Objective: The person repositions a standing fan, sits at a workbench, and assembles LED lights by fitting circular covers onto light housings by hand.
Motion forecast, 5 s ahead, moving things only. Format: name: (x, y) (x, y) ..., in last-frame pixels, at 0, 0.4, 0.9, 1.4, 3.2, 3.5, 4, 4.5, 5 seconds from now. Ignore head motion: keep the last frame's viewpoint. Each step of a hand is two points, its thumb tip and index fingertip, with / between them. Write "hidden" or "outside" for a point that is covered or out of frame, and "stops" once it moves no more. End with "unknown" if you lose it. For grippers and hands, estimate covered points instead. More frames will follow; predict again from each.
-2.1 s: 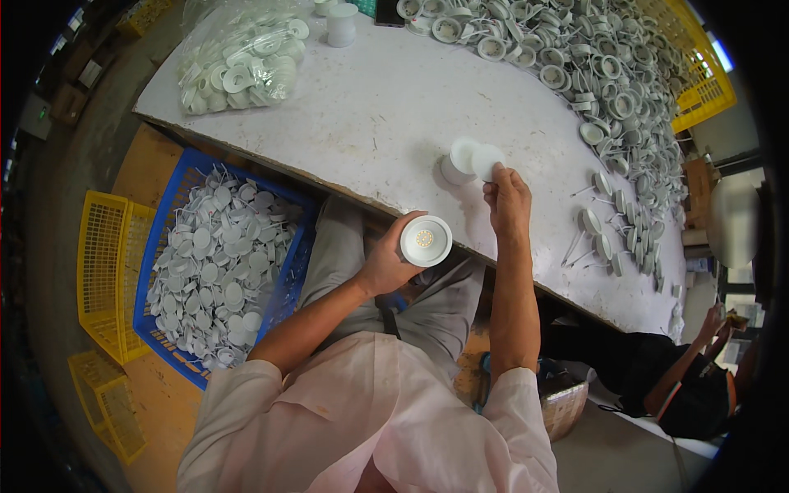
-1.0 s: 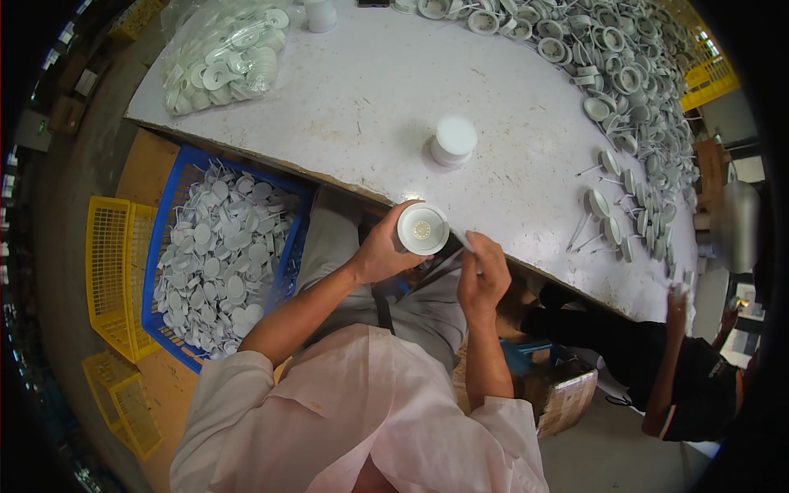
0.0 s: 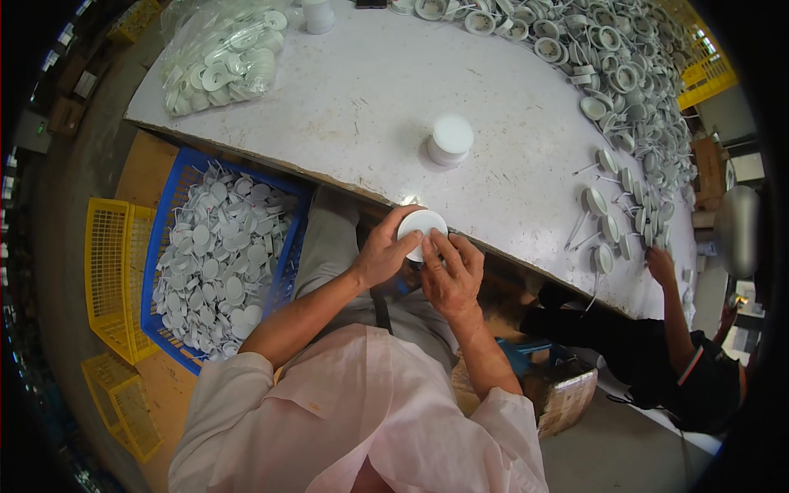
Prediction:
white LED light housing: (422, 234) (401, 226) (223, 237) hidden hidden hidden hidden hidden hidden
white circular cover: (422, 233) (401, 225) (224, 236) hidden hidden hidden hidden hidden hidden
white LED light housing: (603, 259) (603, 259) (604, 259) (547, 243) (422, 224) (433, 227) (428, 230) (426, 234) (279, 200)
white circular cover: hidden hidden hidden hidden (490, 195) (441, 233) (428, 229) (427, 233) (274, 202)
left hand: (419, 235)/(422, 211) (394, 224)/(395, 201) (219, 241)/(210, 233) (336, 258)/(338, 234) (427, 250)/(416, 200) (432, 254)/(433, 204) (427, 237)/(430, 206) (419, 237)/(428, 209) (261, 196)/(267, 189)
right hand: (432, 261)/(429, 243) (443, 264)/(444, 243) (596, 279)/(603, 282) (540, 266)/(534, 264) (496, 209)/(491, 198) (461, 253)/(454, 231) (443, 263)/(435, 234) (433, 259)/(432, 241) (557, 237)/(566, 234)

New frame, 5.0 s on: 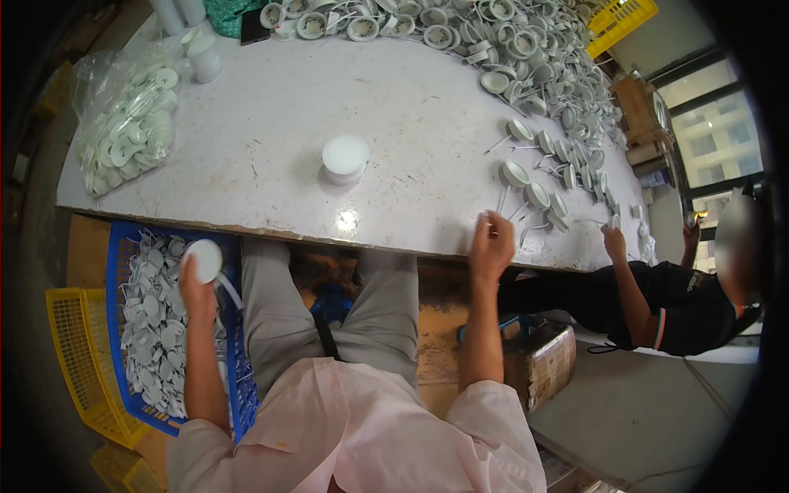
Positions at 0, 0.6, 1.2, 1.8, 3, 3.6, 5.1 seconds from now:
white LED light housing: (514, 174) (491, 168) (337, 238) (307, 245) (326, 247) (327, 249) (155, 317)
white circular cover: hidden hidden hidden (358, 150) (365, 232) (335, 245) (155, 317)
left hand: (189, 258)/(193, 248) (164, 319)/(160, 315) (365, 260)/(336, 205) (337, 261)/(307, 212) (348, 267)/(322, 219) (339, 256)/(325, 221) (158, 323)/(149, 317)
right hand: (481, 221)/(490, 215) (485, 206)/(488, 208) (361, 264)/(363, 264) (364, 149)/(379, 146) (375, 226)/(373, 223) (344, 244)/(348, 234) (513, 202)/(522, 209)

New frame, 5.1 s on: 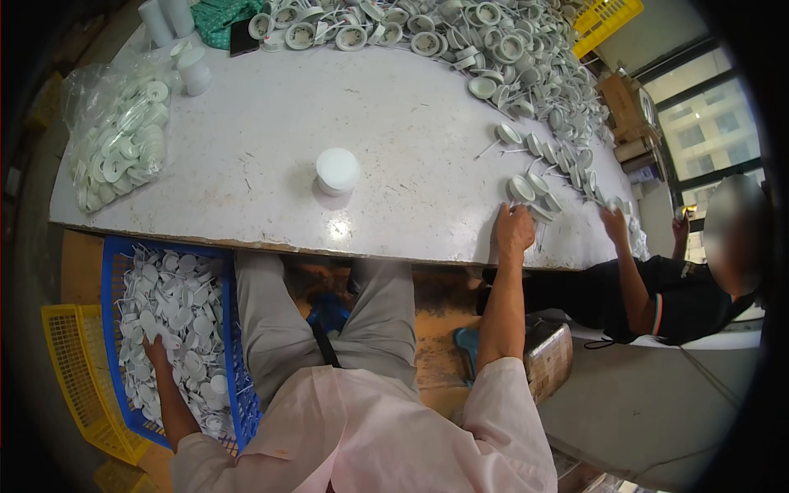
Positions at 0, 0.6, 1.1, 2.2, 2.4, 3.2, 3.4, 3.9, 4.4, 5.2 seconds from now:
white LED light housing: (521, 189) (487, 179) (363, 244) (295, 264) (296, 267) (315, 264) (318, 264) (318, 269) (317, 269) (168, 353)
white circular cover: hidden hidden (341, 166) (360, 172) (374, 186) (330, 259) (328, 256) (327, 261) (316, 267) (169, 353)
left hand: (157, 336)/(147, 331) (239, 309)/(239, 296) (392, 271)/(364, 216) (340, 269)/(307, 226) (341, 271)/(309, 228) (335, 279)/(325, 229) (336, 271)/(328, 232) (331, 266)/(326, 235) (306, 255)/(311, 242) (165, 352)/(156, 347)
right hand: (506, 206)/(514, 212) (491, 203)/(495, 204) (385, 262)/(380, 253) (378, 158)/(382, 171) (392, 174)/(390, 185) (361, 272)/(349, 255) (361, 279)/(341, 258) (351, 281)/(339, 263) (344, 288)/(337, 273) (522, 222)/(529, 228)

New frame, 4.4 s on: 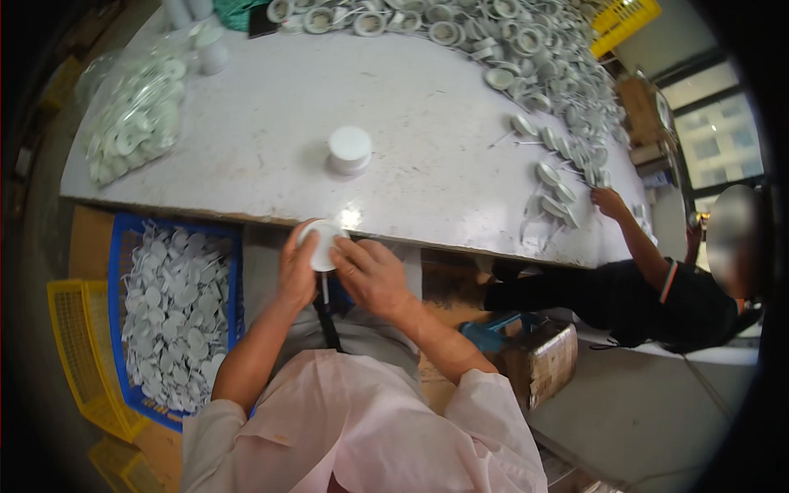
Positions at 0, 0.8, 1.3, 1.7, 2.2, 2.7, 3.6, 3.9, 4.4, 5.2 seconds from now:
white LED light housing: (323, 244) (172, 331) hidden hidden hidden hidden hidden hidden hidden hidden
white circular cover: (323, 244) (172, 331) hidden hidden hidden hidden hidden hidden hidden hidden
white LED light housing: (554, 207) (552, 212) (550, 203) (458, 204) (357, 225) (324, 240) (330, 237) (333, 235) (343, 234) (342, 241)
white circular cover: (350, 143) (350, 143) (350, 143) (350, 143) (350, 143) (352, 143) (391, 193) (390, 212) (348, 237) (341, 241)
left hand: (314, 233)/(320, 221) (169, 329)/(161, 325) (167, 340)/(156, 341) (288, 283)/(281, 257) (376, 250)/(350, 200) (346, 258)/(319, 216) (350, 260)/(324, 214) (352, 255)/(328, 211) (354, 257)/(334, 209) (343, 250)/(335, 216)
right hand: (350, 268)/(343, 251) (534, 214)/(540, 222) (529, 223)/(529, 226) (441, 232)/(442, 224) (374, 256)/(374, 240) (369, 140)/(383, 153) (403, 195)/(405, 197) (403, 207)/(405, 219) (363, 232)/(373, 234) (350, 236)/(366, 240)

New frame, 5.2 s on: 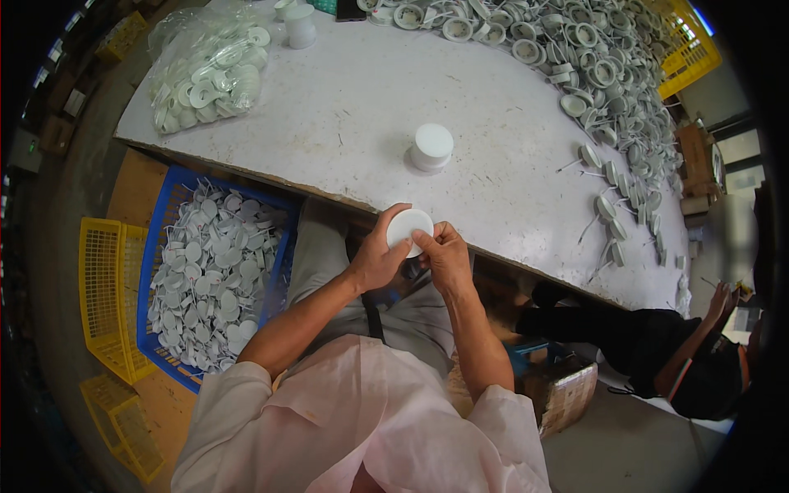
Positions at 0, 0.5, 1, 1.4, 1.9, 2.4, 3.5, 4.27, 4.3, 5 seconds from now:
white LED light housing: (411, 232) (359, 222) (209, 262) hidden hidden hidden hidden hidden hidden hidden
white circular cover: (411, 232) (361, 222) (209, 262) hidden hidden hidden hidden hidden hidden hidden
white LED light housing: (616, 253) (616, 253) (618, 256) (625, 258) (533, 218) (426, 217) (388, 221) (404, 216) (405, 216) (413, 223)
white circular cover: (434, 139) (434, 139) (434, 139) (434, 139) (434, 139) (434, 139) (447, 142) (441, 216) (436, 218) (413, 223)
left hand: (407, 242)/(405, 207) (348, 207)/(360, 200) (199, 257)/(196, 253) (190, 304)/(185, 300) (325, 261)/(323, 244) (433, 247)/(420, 187) (399, 246)/(380, 201) (413, 242)/(398, 195) (414, 241)/(399, 195) (409, 236)/(404, 201)
right hand: (416, 229)/(430, 237) (467, 230)/(470, 233) (608, 264)/(606, 276) (611, 274)/(605, 278) (520, 247)/(516, 250) (427, 247)/(426, 246) (463, 143)/(465, 156) (450, 217)/(452, 215) (444, 222)/(446, 219) (420, 225)/(432, 218)

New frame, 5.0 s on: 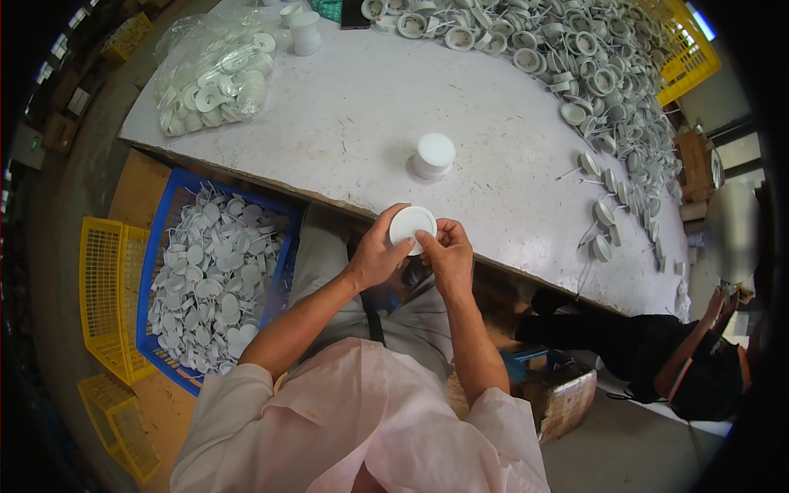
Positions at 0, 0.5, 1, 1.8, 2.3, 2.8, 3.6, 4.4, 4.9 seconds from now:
white LED light housing: (413, 229) (413, 234) (279, 220) hidden hidden hidden hidden hidden hidden
white circular cover: (413, 229) (413, 234) (279, 220) hidden hidden hidden hidden hidden hidden
white LED light housing: (602, 248) (602, 248) (602, 248) (585, 249) (489, 223) (391, 220) (382, 232) (408, 230) (410, 234)
white circular cover: (436, 149) (436, 149) (436, 149) (436, 149) (436, 149) (436, 149) (464, 168) (423, 232) (410, 235)
left hand: (409, 242)/(405, 208) (408, 243)/(409, 215) (272, 213)/(269, 201) (195, 291)/(194, 287) (426, 271)/(418, 213) (415, 245)/(399, 194) (405, 257)/(388, 210) (418, 254)/(406, 206) (417, 249)/(410, 212)
right hand: (420, 231)/(431, 225) (420, 237)/(436, 239) (561, 249)/(569, 249) (572, 273)/(572, 272) (485, 251)/(482, 256) (461, 197)/(462, 202) (480, 172)/(481, 176) (432, 232)/(435, 231) (420, 235)/(432, 233)

